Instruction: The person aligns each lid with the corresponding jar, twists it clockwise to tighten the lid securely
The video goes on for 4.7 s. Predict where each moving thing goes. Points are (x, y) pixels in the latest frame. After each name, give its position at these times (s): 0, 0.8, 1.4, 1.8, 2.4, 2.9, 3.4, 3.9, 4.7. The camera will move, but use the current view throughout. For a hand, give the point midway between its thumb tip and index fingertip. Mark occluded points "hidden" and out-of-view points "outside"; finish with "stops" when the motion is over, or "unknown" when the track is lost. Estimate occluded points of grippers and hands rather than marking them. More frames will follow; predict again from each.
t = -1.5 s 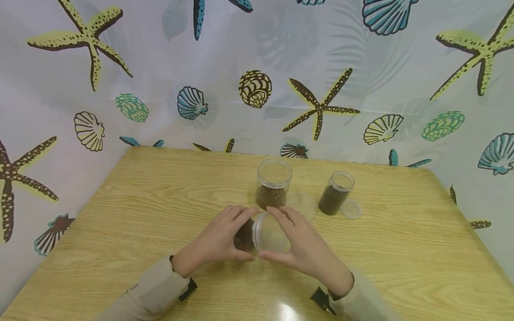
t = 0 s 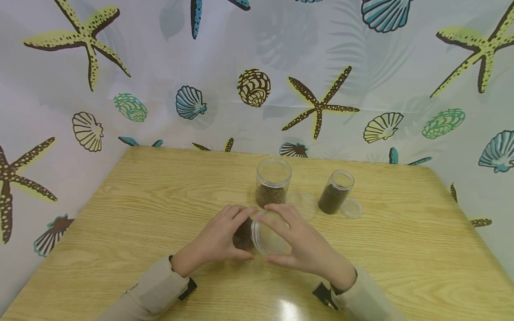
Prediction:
large clear plastic lid: (271, 234) (272, 232) (271, 235) (272, 236) (272, 236) (274, 234) (271, 232) (272, 231) (261, 225)
right hand: (263, 235) (263, 222) (262, 231) (264, 238) (265, 235) (264, 228) (262, 225) (261, 224) (275, 220)

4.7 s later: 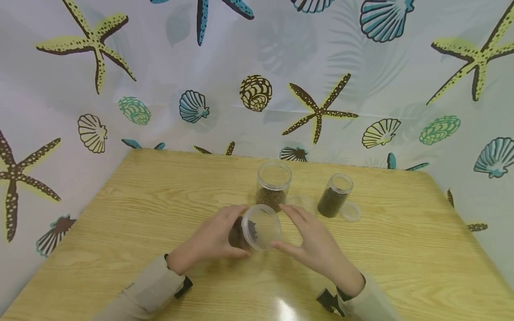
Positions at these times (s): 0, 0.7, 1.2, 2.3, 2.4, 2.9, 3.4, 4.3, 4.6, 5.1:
wide clear jar of dark tea leaves: (250, 230) (237, 226) (231, 220) (219, 203) (218, 202) (215, 195) (212, 188) (209, 185) stops
large clear plastic lid: (262, 226) (240, 216) (232, 208) (218, 189) (217, 189) (213, 181) (210, 174) (207, 171) stops
left hand: (251, 227) (240, 220) (234, 215) (223, 196) (222, 195) (218, 189) (214, 182) (206, 175) (204, 175) (208, 185)
right hand: (276, 221) (287, 223) (290, 225) (288, 225) stops

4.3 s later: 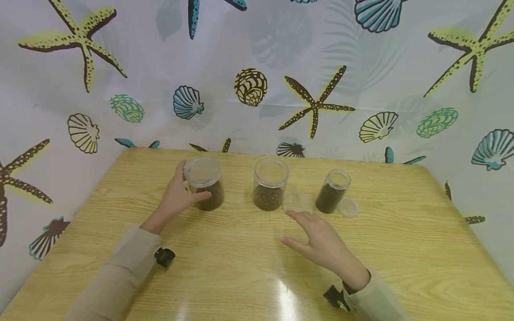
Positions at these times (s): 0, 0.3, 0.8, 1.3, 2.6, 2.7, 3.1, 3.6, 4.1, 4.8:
left hand: (202, 175) (200, 175) (205, 186) (230, 205) (250, 202) (252, 200) (254, 196) (258, 188) (264, 182) (271, 176)

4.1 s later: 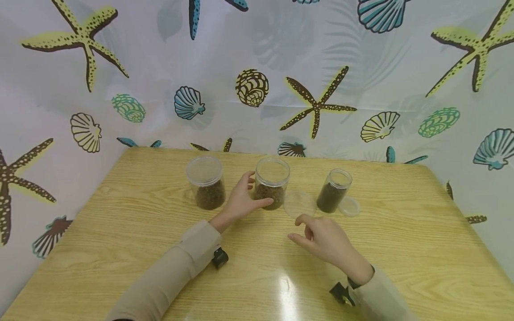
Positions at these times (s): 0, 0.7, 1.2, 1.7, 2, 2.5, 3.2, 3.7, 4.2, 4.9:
wide clear jar of brown tea leaves: (271, 184) (272, 183) (272, 184) (269, 184) (268, 186) (267, 186) (265, 191) (265, 196) (266, 201) (267, 208)
large clear plastic lid: (300, 204) (300, 204) (300, 204) (298, 204) (297, 205) (297, 206) (301, 209) (303, 209) (305, 210) (309, 212)
left hand: (265, 183) (272, 176) (271, 175) (269, 176) (269, 177) (269, 177) (267, 182) (268, 187) (268, 193) (268, 200)
right hand: (292, 228) (292, 218) (289, 208) (287, 203) (285, 203) (285, 205) (289, 204) (290, 204) (293, 204) (295, 205)

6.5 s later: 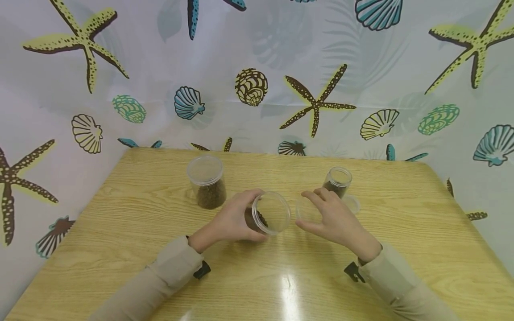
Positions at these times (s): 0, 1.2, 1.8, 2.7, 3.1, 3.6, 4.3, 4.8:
large clear plastic lid: (312, 210) (298, 212) (289, 216) (285, 218) (284, 217) (281, 216) (283, 218) (284, 219)
right hand: (298, 206) (288, 205) (276, 213) (272, 213) (274, 211) (275, 213) stops

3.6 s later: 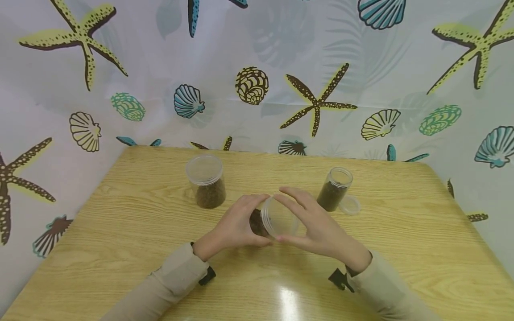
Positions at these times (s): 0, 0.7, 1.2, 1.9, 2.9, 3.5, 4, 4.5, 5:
right hand: (276, 214) (278, 218) (278, 216) (278, 213) (279, 224) (279, 223) (278, 219) (279, 217) (279, 213)

